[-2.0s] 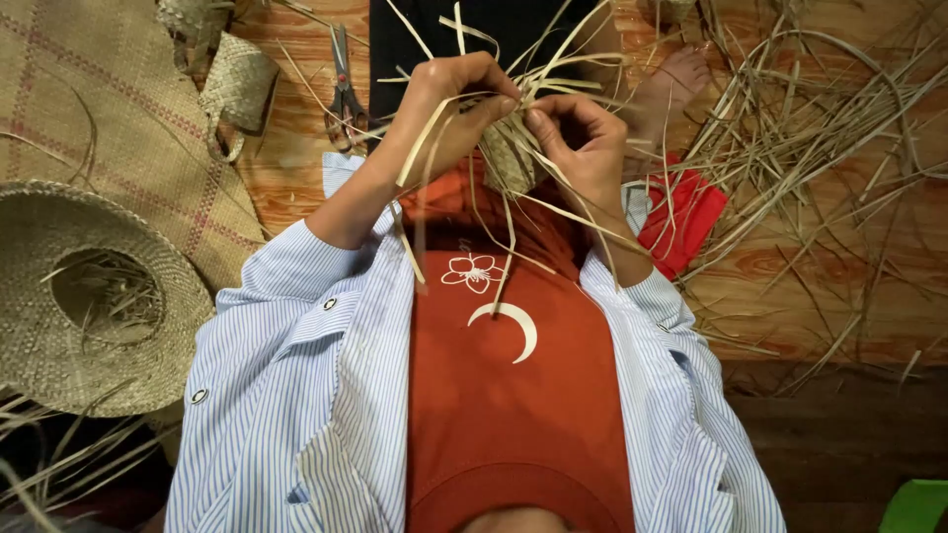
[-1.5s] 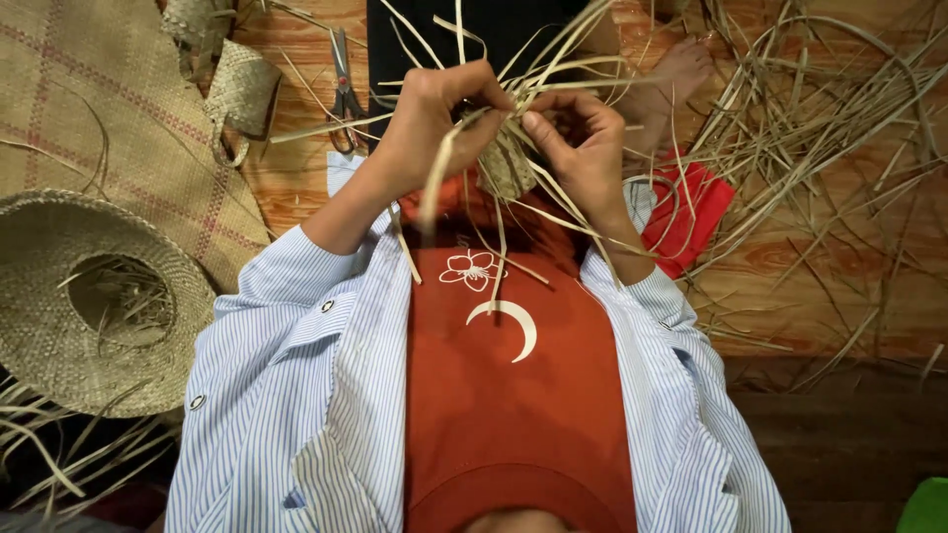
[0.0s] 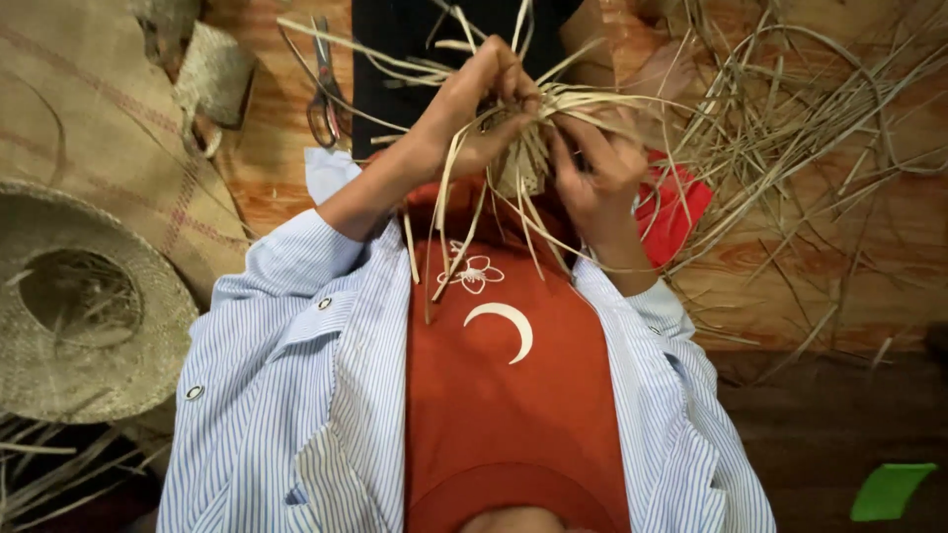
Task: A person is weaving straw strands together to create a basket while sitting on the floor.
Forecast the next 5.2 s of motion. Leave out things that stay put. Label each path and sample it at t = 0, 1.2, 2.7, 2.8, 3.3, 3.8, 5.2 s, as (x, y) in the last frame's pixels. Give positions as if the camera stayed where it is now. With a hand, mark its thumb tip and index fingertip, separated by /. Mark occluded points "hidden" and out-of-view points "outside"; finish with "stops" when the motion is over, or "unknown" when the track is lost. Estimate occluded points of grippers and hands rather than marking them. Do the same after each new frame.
left hand: (523, 125)/(504, 93) (508, 119)/(504, 72) (507, 126)/(494, 70) (508, 124)/(495, 69) (509, 125)/(496, 74) (512, 127)/(499, 82) (508, 132)/(495, 81)
right hand: (549, 129)/(553, 110) (559, 131)/(556, 109) (533, 115)/(537, 114) (537, 112)/(540, 76) (528, 105)/(541, 93) (528, 117)/(540, 113) (530, 82)/(544, 75)

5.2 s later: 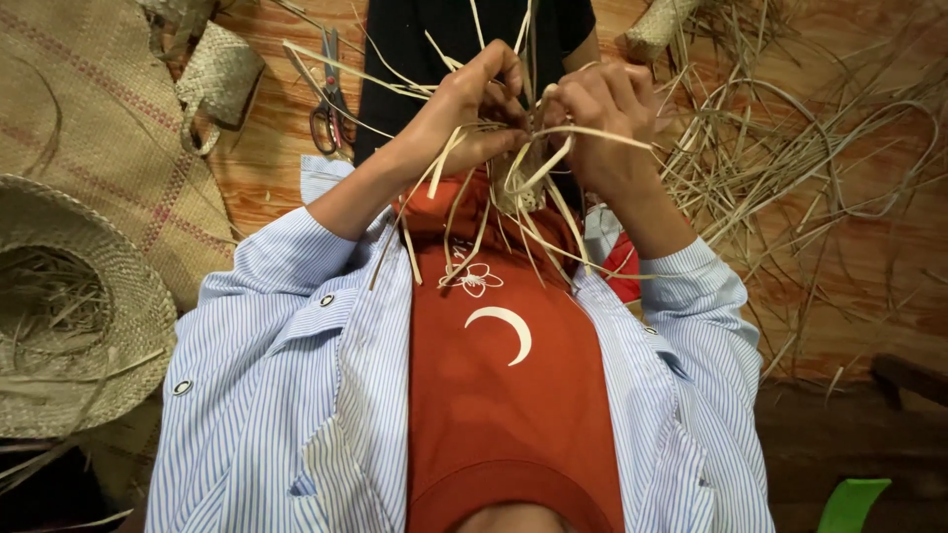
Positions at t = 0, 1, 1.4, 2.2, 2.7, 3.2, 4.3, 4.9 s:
left hand: (518, 142)/(513, 93) (525, 139)/(509, 97) (525, 136)/(509, 97) (525, 142)/(511, 106) (516, 129)/(505, 88) (524, 149)/(514, 117) (511, 140)/(503, 105) (520, 158)/(507, 162)
right hand: (540, 99)/(552, 94) (558, 279)/(532, 204) (667, 227)/(664, 217) (548, 126)/(551, 119) (524, 153)/(531, 129) (543, 130)/(552, 113) (522, 150)/(531, 120) (530, 133)/(540, 119)

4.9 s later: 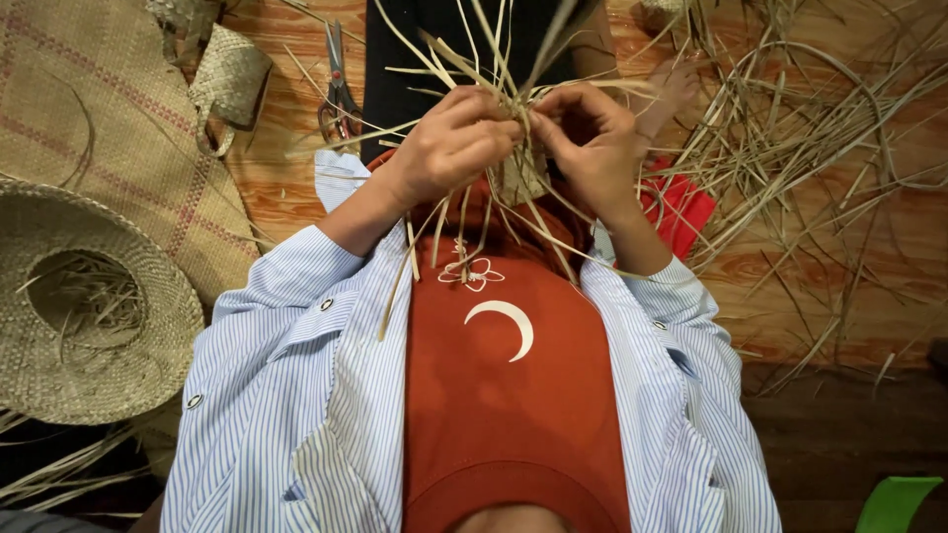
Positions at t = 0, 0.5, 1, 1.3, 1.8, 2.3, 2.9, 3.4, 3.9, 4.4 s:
left hand: (518, 147)/(504, 152) (505, 136)/(494, 107) (499, 136)/(505, 120) (495, 130)/(492, 112) (495, 128)/(503, 117) (496, 129)/(504, 96) (495, 116)/(500, 103) (498, 131)/(489, 85) (489, 134)/(480, 87) (482, 129)/(463, 85)
right hand: (530, 120)/(539, 105) (519, 131)/(512, 121) (515, 139)/(517, 136) (518, 131)/(530, 123) (507, 122)/(532, 104) (522, 127)/(521, 115) (515, 144)/(517, 138) (513, 143)/(518, 144) (509, 140)/(512, 141) (504, 157)/(502, 137)

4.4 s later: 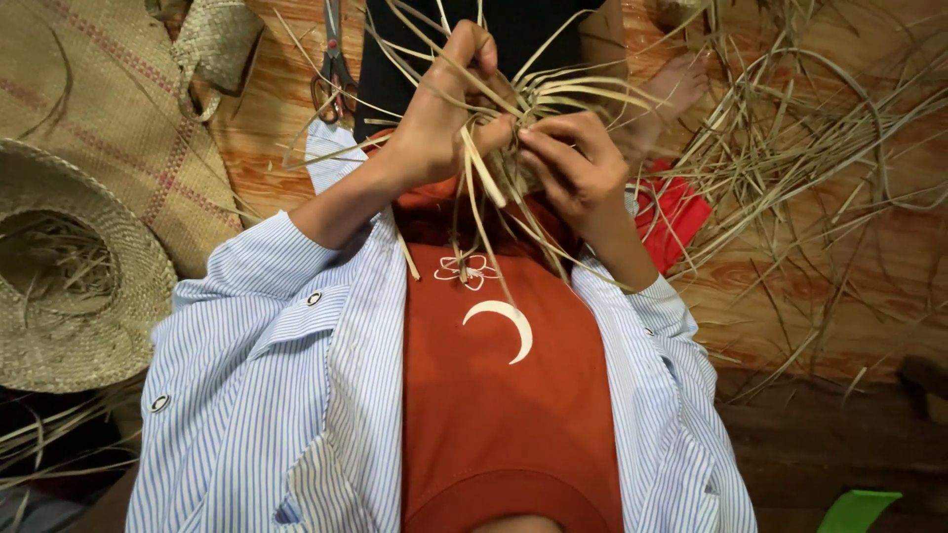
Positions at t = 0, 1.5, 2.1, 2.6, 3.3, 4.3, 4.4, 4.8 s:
partly woven straw basket: (517, 151) (549, 172) (532, 169) (528, 170) (532, 168) (539, 166) stops
left hand: (502, 121)/(489, 71) (527, 174)/(537, 108) (534, 135)/(536, 70) (523, 123)/(533, 56) (279, 19)/(263, 40) (533, 137)/(545, 123) (534, 136)/(544, 123) (534, 140)/(543, 133)
right hand: (520, 152)/(522, 131) (682, 197)/(894, 65) (554, 160)/(586, 62) (555, 148)/(584, 67) (559, 153)/(568, 115) (575, 147)/(595, 82) (577, 144)/(612, 76) (630, 278)/(638, 225)

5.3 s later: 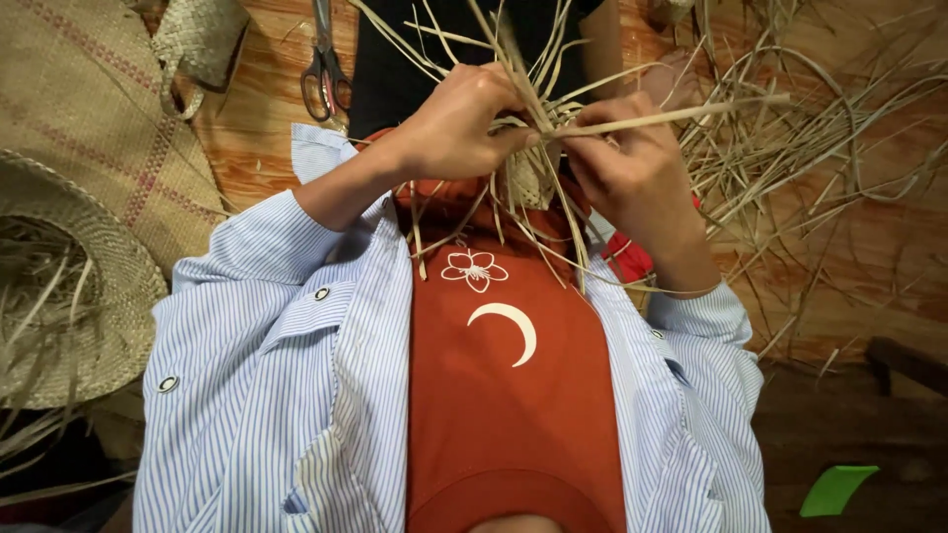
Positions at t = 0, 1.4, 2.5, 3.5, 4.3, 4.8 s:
left hand: (524, 138)/(537, 123) (534, 138)/(544, 130) (526, 134)/(536, 132) (531, 118)/(536, 112) (529, 126)/(533, 124) (523, 120)/(523, 122)
right hand: (563, 143)/(560, 130) (558, 115)/(565, 100) (661, 164)/(670, 102) (881, 175)/(726, 134) (571, 132)/(551, 122) (578, 162)/(551, 153)

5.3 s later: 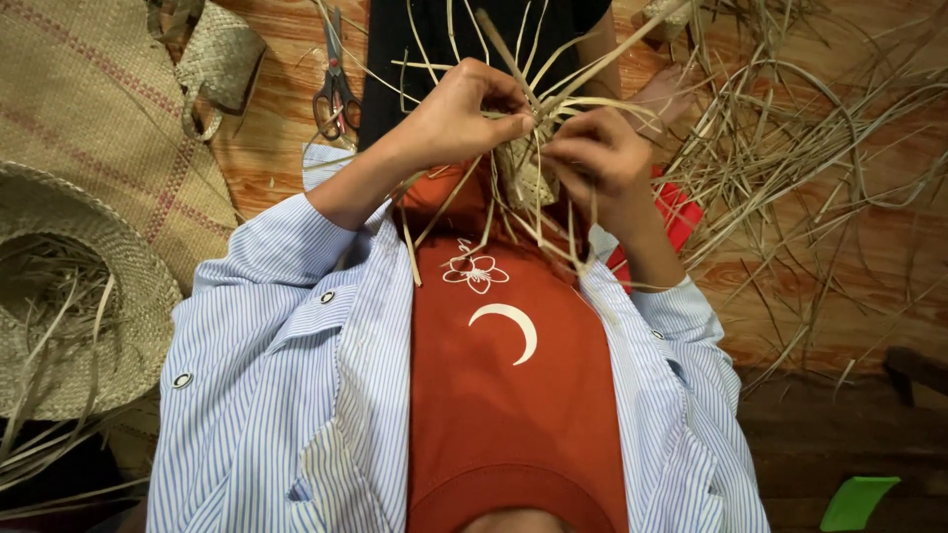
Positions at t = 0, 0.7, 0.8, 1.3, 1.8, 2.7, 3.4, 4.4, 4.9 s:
left hand: (524, 124)/(525, 126) (525, 134)/(534, 128) (524, 137)/(534, 127) (520, 135)/(528, 123) (526, 134)/(535, 125) (527, 133)/(538, 126) (532, 136)/(545, 128) (539, 146)/(548, 138) (520, 144)/(530, 139)
right hand: (540, 161)/(546, 152) (552, 122)/(579, 124) (552, 120)/(582, 115) (805, 65)/(828, 45) (605, 153)/(606, 152) (529, 147)/(532, 131) (551, 138)/(562, 147) (559, 141)/(560, 125) (524, 136)/(525, 121)

